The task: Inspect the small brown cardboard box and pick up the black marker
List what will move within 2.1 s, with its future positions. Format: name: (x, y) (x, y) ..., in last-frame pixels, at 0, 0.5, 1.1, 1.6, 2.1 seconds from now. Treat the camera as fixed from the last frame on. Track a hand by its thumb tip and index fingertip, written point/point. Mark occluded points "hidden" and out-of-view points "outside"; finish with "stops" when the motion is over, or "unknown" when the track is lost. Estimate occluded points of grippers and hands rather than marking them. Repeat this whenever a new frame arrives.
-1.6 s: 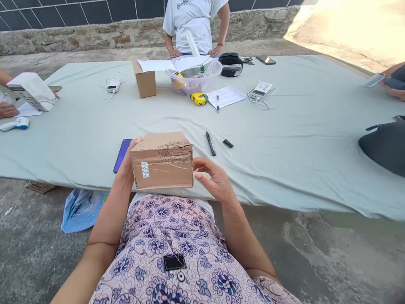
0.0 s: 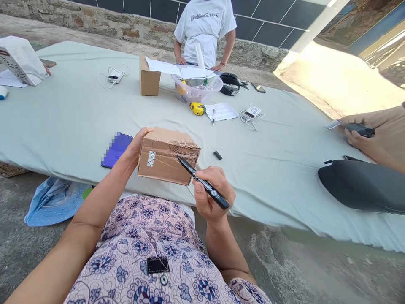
small brown cardboard box with scribbles: (168, 157) (168, 157) (168, 150) (171, 139) (172, 131)
black marker: (203, 182) (212, 171) (211, 150) (203, 154) (203, 154)
right hand: (195, 182)/(195, 177) (206, 173)/(205, 168) (206, 153)/(204, 147) (198, 159)/(195, 149) (186, 152)/(181, 145)

